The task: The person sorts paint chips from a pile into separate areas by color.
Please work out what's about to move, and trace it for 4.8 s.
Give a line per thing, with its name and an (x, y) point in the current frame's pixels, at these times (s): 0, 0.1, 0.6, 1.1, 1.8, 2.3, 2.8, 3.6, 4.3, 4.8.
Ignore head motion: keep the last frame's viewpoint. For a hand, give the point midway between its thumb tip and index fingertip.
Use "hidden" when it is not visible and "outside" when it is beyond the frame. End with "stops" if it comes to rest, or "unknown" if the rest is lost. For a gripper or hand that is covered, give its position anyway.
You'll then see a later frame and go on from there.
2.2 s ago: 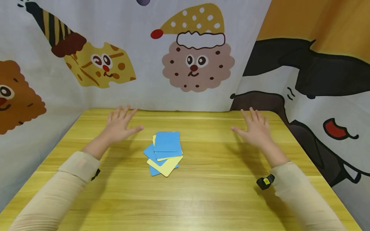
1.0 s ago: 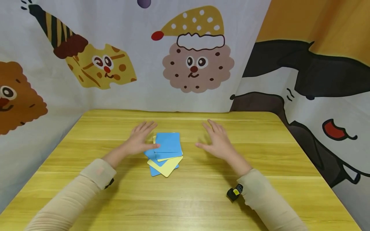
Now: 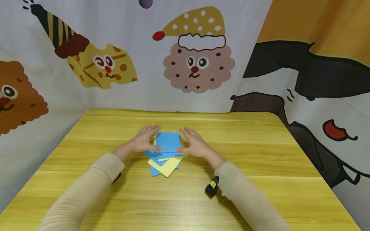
blue paint chip: (168, 142) (168, 142) (168, 142) (168, 142) (168, 141) (169, 141) (175, 141) (193, 143) (206, 140) (210, 138)
left hand: (162, 138) (163, 139) (164, 140) (164, 142) (164, 141) (165, 140) (171, 141) (188, 144) (203, 139) (206, 138)

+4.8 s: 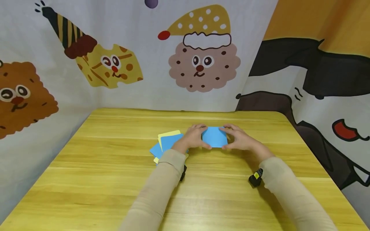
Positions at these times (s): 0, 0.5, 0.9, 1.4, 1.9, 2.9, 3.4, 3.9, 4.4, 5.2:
left hand: (211, 137) (211, 138) (211, 139) (212, 138) (211, 136) (190, 136) (177, 139) (169, 141) (167, 144) (168, 148)
right hand: (222, 138) (222, 140) (221, 140) (222, 139) (220, 138) (203, 139) (192, 141) (185, 142) (180, 143) (180, 146)

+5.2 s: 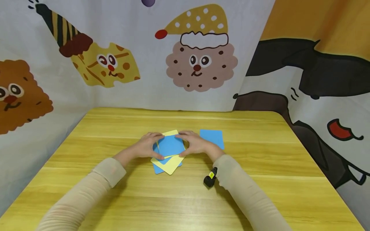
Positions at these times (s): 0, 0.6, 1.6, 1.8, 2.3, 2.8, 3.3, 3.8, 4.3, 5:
blue paint chip: (171, 146) (171, 144) (189, 140) (193, 138) (203, 138) (210, 137) stops
left hand: (165, 147) (165, 146) (182, 140) (187, 140) (196, 139) (204, 136) (207, 136) stops
right hand: (177, 146) (177, 145) (195, 141) (200, 141) (210, 141) (218, 138) stops

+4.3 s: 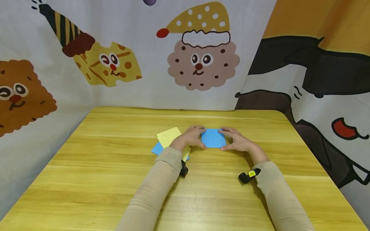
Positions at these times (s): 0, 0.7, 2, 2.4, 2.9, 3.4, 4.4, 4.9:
left hand: (208, 139) (209, 138) (196, 138) (184, 139) (170, 139) (166, 137) (165, 142) (165, 142)
right hand: (221, 140) (220, 139) (209, 140) (200, 142) (189, 142) unknown

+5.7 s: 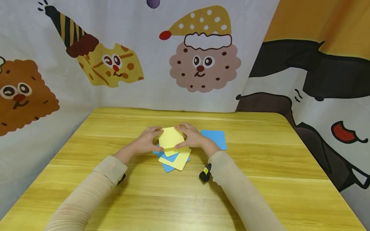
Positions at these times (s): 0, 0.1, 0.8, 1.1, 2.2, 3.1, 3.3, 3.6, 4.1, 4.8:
yellow paint chip: (171, 137) (172, 137) (178, 141) (183, 143) (206, 159) (217, 168) (217, 168) stops
left hand: (164, 140) (164, 140) (171, 144) (176, 146) (200, 162) (210, 170) (210, 171) (210, 171) (209, 168) (195, 156)
right hand: (175, 137) (175, 137) (183, 141) (187, 143) (212, 160) (222, 168) (222, 169) (222, 169) (221, 169) (216, 161)

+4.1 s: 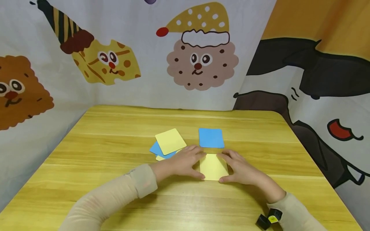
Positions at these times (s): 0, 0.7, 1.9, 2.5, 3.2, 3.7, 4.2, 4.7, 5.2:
left hand: (207, 166) (193, 154) (168, 140) (165, 142) stops
right hand: (219, 167) (214, 160) (186, 147) (178, 143) (175, 140) stops

